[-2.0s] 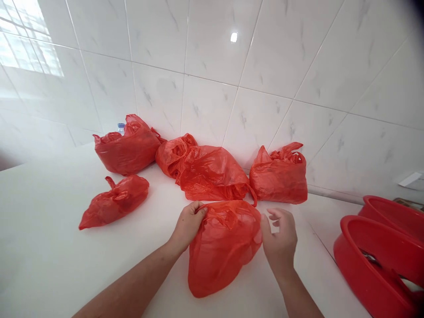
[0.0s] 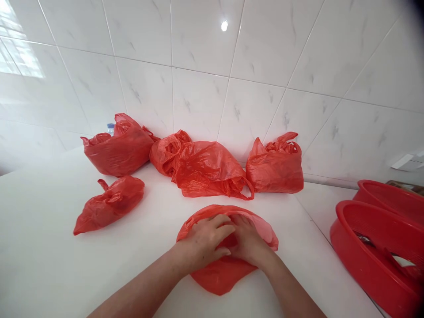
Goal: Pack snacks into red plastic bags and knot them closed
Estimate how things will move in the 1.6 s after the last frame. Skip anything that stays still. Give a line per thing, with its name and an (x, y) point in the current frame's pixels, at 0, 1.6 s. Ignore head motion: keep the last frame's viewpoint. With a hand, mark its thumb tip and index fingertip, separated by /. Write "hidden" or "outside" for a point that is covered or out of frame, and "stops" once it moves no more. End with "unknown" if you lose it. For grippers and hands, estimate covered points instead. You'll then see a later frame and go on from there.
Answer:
red plastic bag: (225, 250) (217, 229)
left hand: (225, 249)/(233, 240) (215, 238)/(224, 230)
right hand: (224, 250)/(220, 226) (381, 276)/(389, 272)

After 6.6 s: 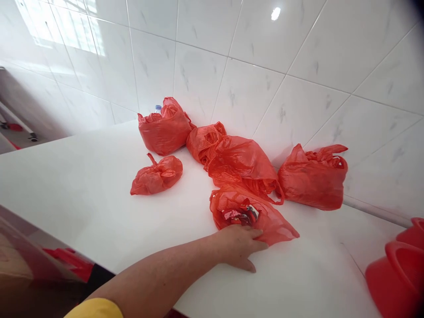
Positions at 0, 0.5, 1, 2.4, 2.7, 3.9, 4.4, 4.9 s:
red plastic bag: (252, 216) (252, 217) (251, 215) (241, 220) stops
handful of snack packets: (241, 216) (241, 216) (241, 216) (237, 208) (235, 209) (234, 204) stops
small red snack packet: hidden hidden (316, 229) (255, 207) hidden hidden hidden hidden
left hand: (256, 274)/(268, 247) (257, 275)/(268, 248) (255, 267)/(268, 248) (230, 196)/(234, 195) (229, 193)/(233, 193) (228, 193)/(234, 192) (229, 194)/(235, 192) (230, 198)/(233, 192)

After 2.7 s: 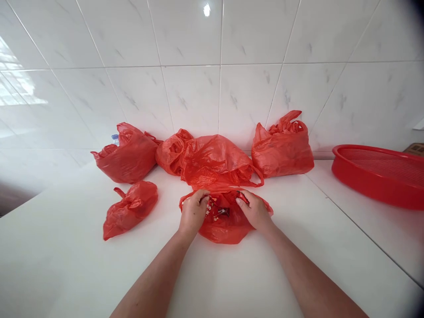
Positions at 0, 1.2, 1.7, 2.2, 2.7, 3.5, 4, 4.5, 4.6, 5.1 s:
left hand: (206, 198)/(211, 196) (204, 198)/(211, 194) (206, 198)/(212, 194) (209, 201)/(211, 194) (206, 198)/(209, 190) (215, 201)/(215, 190) (220, 208)/(221, 203) (219, 207)/(219, 201) (220, 206)/(220, 196) (216, 205)/(219, 208)
right hand: (239, 199)/(236, 195) (224, 212)/(222, 210) (225, 210)/(223, 211) (215, 219)/(219, 218) (219, 217)/(219, 221) (231, 208)/(231, 212) (227, 211)/(225, 203) (226, 208)/(224, 209) (226, 208)/(225, 210) (225, 210)/(223, 212)

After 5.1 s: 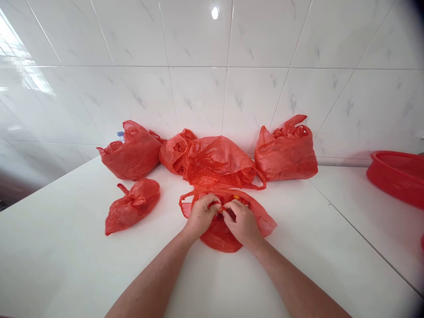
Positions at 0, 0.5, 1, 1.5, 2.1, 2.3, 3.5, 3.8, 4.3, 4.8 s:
handful of snack packets: (219, 209) (218, 209) (219, 209) (220, 208) (222, 211) (227, 206) (229, 208) (229, 209) (220, 208) (221, 206)
left hand: (218, 206)/(220, 208) (221, 206)/(225, 206) (219, 205)/(221, 208) (220, 206)/(225, 204) (217, 207)/(222, 206) (218, 202)/(220, 203) (226, 212)/(229, 209) (224, 210)/(227, 202) (219, 212)/(215, 206) (210, 207)/(216, 201)
right hand: (226, 211)/(224, 213) (226, 209)/(228, 216) (223, 210)/(226, 214) (229, 209)/(231, 214) (234, 203)/(232, 204) (244, 199)/(235, 195) (245, 200)/(239, 199) (244, 200)/(238, 199) (228, 215)/(227, 215) (227, 215)/(226, 219)

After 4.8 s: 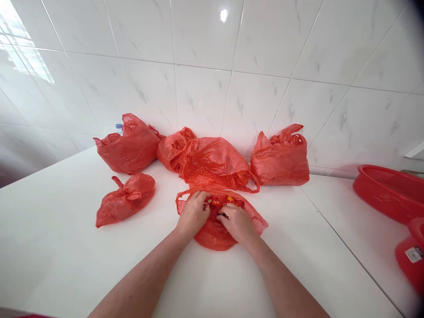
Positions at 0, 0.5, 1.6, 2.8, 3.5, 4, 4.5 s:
red plastic bag: (219, 222) (219, 223) (219, 222) (234, 217) (224, 239) (223, 236) (227, 238)
left hand: (204, 206)/(210, 200) (203, 201)/(209, 197) (185, 201)/(180, 187) (193, 143)/(191, 132) (224, 190)/(227, 171) (217, 191)/(216, 194) (229, 198)/(222, 201)
right hand: (220, 215)/(219, 219) (227, 205)/(224, 206) (264, 229)/(259, 221) (305, 170)/(308, 170) (219, 187)/(225, 192) (235, 182)/(219, 186) (231, 198)/(229, 191)

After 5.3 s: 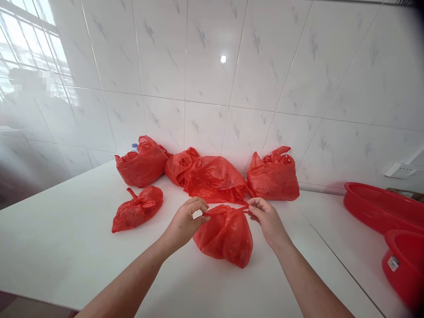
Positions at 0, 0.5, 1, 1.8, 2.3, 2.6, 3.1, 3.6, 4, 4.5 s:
red plastic bag: (224, 234) (225, 233) (223, 234) (223, 240) (222, 243) (228, 246) (202, 238) (136, 213) (132, 217) (132, 217)
right hand: (247, 206)/(247, 206) (238, 238)/(236, 214) (231, 234)/(225, 224) (247, 211)/(245, 216) (258, 223)/(259, 228) (260, 224)/(260, 225) (254, 227)/(252, 228) (238, 232)/(236, 229) (232, 210)/(228, 199) (231, 205)/(231, 191)

